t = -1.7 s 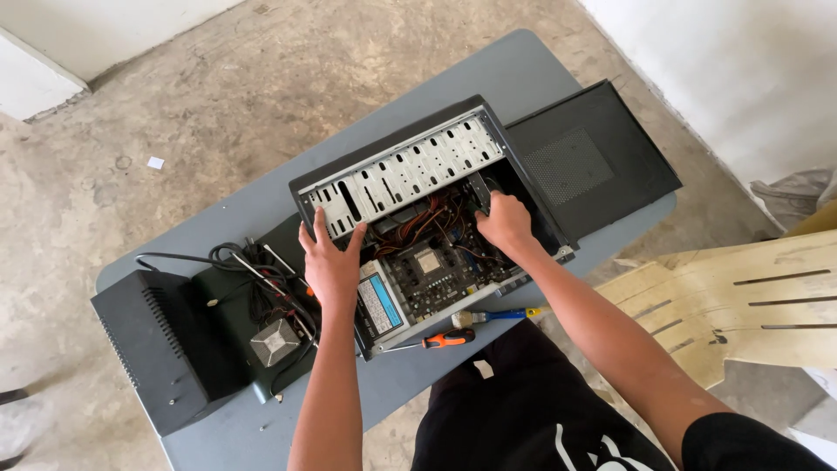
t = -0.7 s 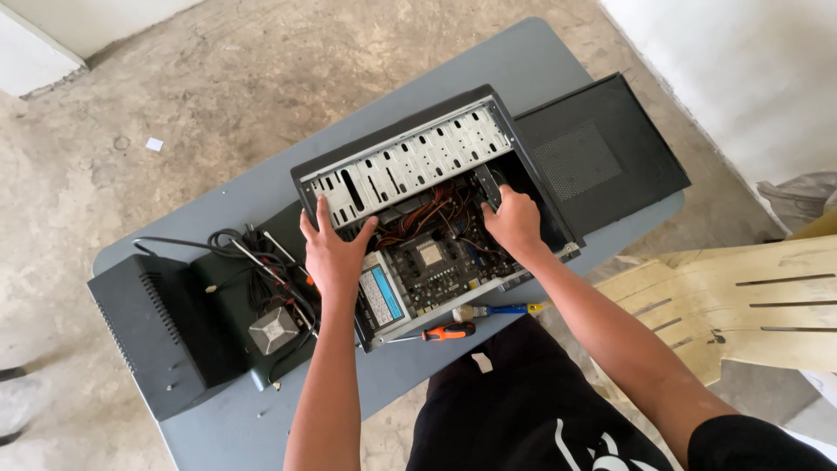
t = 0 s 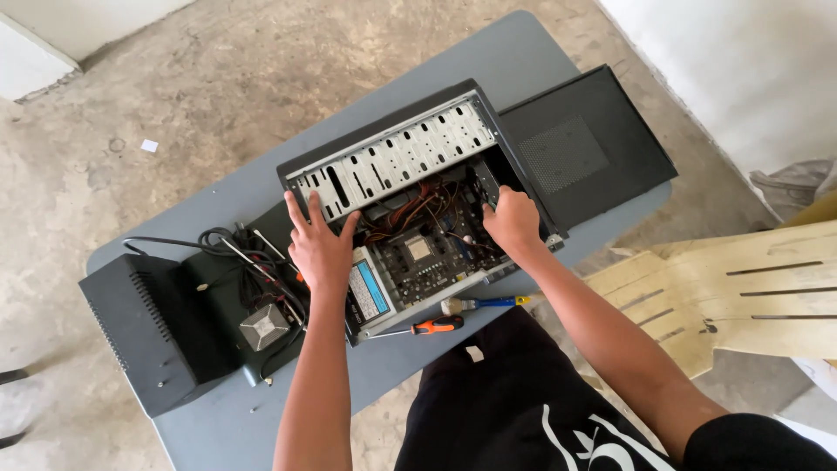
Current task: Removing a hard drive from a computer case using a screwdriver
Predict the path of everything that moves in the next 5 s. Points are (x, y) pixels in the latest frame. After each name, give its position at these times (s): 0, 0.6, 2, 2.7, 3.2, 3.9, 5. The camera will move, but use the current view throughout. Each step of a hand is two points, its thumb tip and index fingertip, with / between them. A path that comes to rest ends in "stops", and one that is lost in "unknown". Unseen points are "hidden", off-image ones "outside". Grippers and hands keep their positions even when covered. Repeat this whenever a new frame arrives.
left hand: (359, 215)/(313, 197) (359, 213)/(314, 199) (490, 185)/(489, 167) (352, 207)/(306, 187) stops
right hand: (486, 208)/(500, 199) (483, 196)/(495, 184) (595, 189)/(566, 141) (490, 217)/(493, 200) (467, 192)/(476, 173) (472, 190)/(485, 172) (475, 185)/(481, 187)

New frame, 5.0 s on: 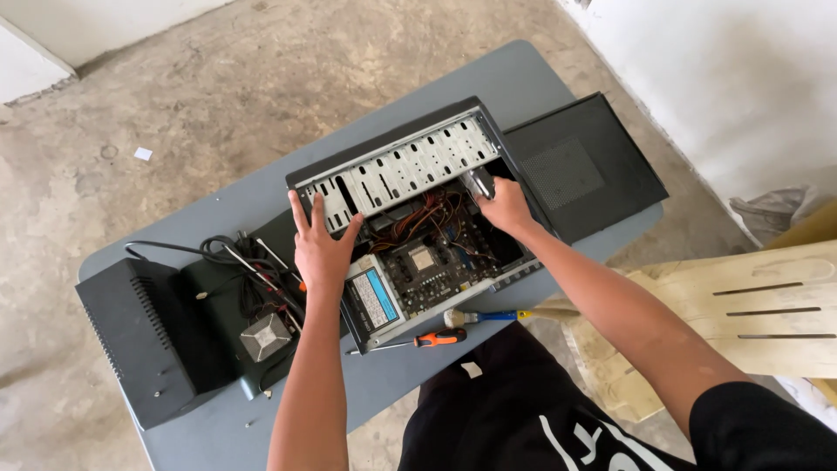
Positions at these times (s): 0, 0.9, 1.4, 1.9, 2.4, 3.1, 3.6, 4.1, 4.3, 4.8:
orange and black screwdriver: (424, 340) (424, 340) (424, 340) (424, 340) (418, 340) (486, 356) (483, 359) (483, 354) (483, 352) (491, 359)
small screw: hidden hidden hidden (282, 437) (282, 437) (282, 437) (282, 437) (282, 437) (280, 442) (372, 340)
left hand: (365, 216)/(320, 197) (362, 216)/(320, 198) (334, 211)/(304, 198) (276, 453)/(265, 455) (204, 442)/(200, 440) (254, 376)/(245, 371) (400, 393)/(364, 378) (335, 414)/(322, 410) (288, 432)/(268, 439) (355, 353)/(364, 345)
right hand: (478, 198)/(484, 200) (469, 178)/(481, 175) (469, 208)/(481, 182) (478, 346)/(475, 341) (437, 346)/(427, 329) (498, 360)/(486, 347) (487, 373)/(493, 362) (489, 368)/(495, 358) (490, 366)/(496, 356) (504, 376)/(490, 353)

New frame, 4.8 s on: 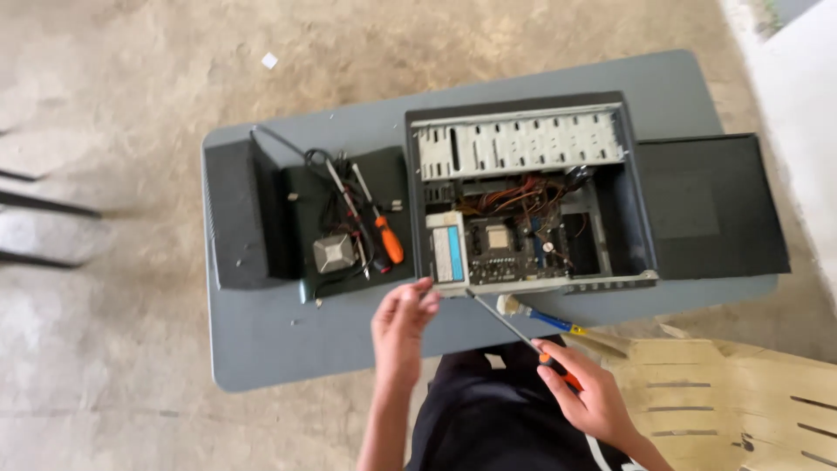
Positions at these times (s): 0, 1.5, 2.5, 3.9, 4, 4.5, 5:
orange and black screwdriver: (536, 351) (587, 351) (641, 294) (689, 285) (720, 267) (758, 180) (725, 170)
small screw: (430, 288) (554, 261) (614, 196) (644, 182) (663, 163) (656, 125) (631, 142)
left hand: (411, 293)/(421, 289) (550, 253)/(558, 256) (606, 190)/(616, 191) (575, 187)/(588, 203) (580, 206)/(573, 206) (561, 173)/(608, 183) (579, 172)/(606, 169)
right hand: (543, 372)/(537, 345) (600, 363)/(572, 363) (648, 312)/(638, 309) (698, 314)/(695, 298) (729, 303)/(731, 271) (777, 196)/(765, 181) (738, 179)/(726, 173)

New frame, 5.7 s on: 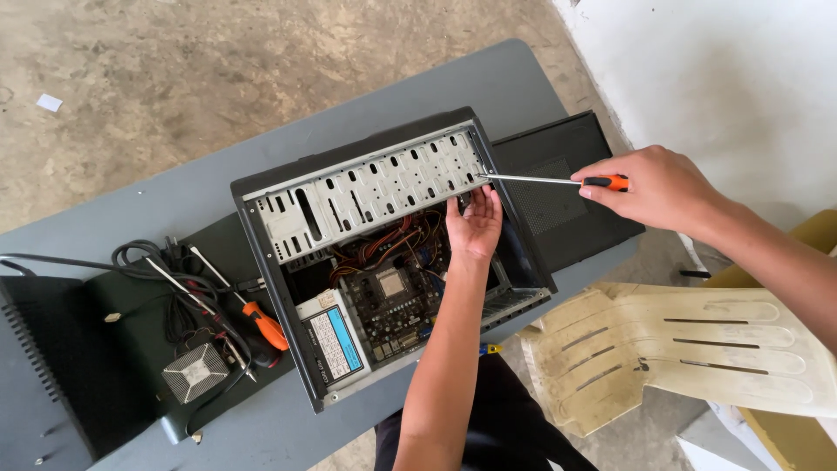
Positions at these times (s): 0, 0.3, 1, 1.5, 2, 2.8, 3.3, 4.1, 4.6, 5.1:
orange and black screwdriver: (569, 182) (565, 180) (548, 172) (515, 158) (500, 154) (508, 138) (509, 146) (507, 151) (513, 144) (511, 140)
small screw: (481, 175) (477, 176) (470, 181) stops
right hand: (587, 191)/(576, 183) (583, 188)/(573, 181) (568, 178)/(560, 167) (545, 153)/(555, 152) (542, 132)/(536, 148) (524, 104)/(576, 109) (505, 116)/(568, 123) (504, 138)/(569, 135) (541, 166)/(539, 120) (547, 134)/(551, 118)

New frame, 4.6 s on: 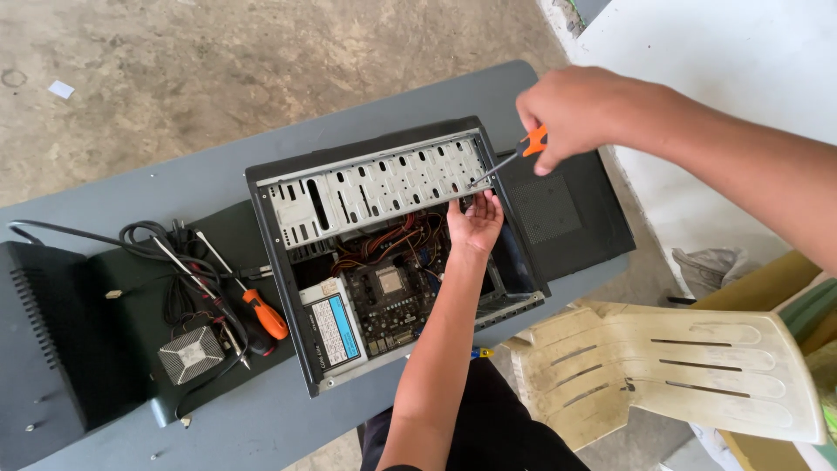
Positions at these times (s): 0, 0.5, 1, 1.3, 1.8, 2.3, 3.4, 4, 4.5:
orange and black screwdriver: (515, 154) (513, 151) (505, 147) (505, 149) (508, 152) (508, 151) (527, 172) outside outside
left hand: (453, 195)/(478, 193) (453, 194)/(477, 191) (452, 194)/(477, 190) (453, 192)/(477, 187) (452, 192)/(476, 189) (452, 192)/(476, 186) (446, 202)/(486, 200) (334, 450)/(365, 424) (295, 402)/(284, 414)
right hand: (541, 176)/(540, 134) (548, 148)/(552, 133) (524, 137)/(541, 133) (526, 162)/(530, 126) (528, 160)/(535, 128) (527, 141)/(552, 121) (549, 167)/(559, 159) outside/(355, 453) (408, 440)/(411, 428)

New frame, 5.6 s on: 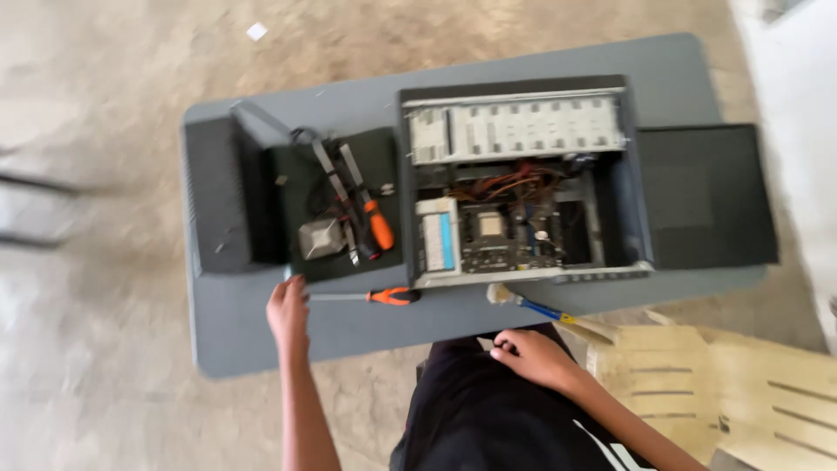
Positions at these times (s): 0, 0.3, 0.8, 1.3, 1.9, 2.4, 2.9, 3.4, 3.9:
black SATA data cable: (288, 255) (208, 171) (628, 271) (666, 409) (652, 400) (663, 405) (624, 393) (641, 369) (673, 275)
left hand: (298, 280)/(302, 281) (269, 257)/(268, 246) (548, 245)/(559, 223) (551, 192)/(557, 162) (499, 232)/(537, 232) (542, 215)/(557, 202) (558, 191)/(557, 185) (541, 184)/(510, 204) (524, 219)/(520, 214)
right hand: (494, 352)/(496, 348) (496, 328)/(494, 332) (544, 265)/(558, 202) (608, 398)/(612, 407) (600, 387)/(598, 395) (604, 387)/(601, 392) (610, 390)/(613, 402) (647, 339)/(634, 346) (703, 272)/(697, 265)

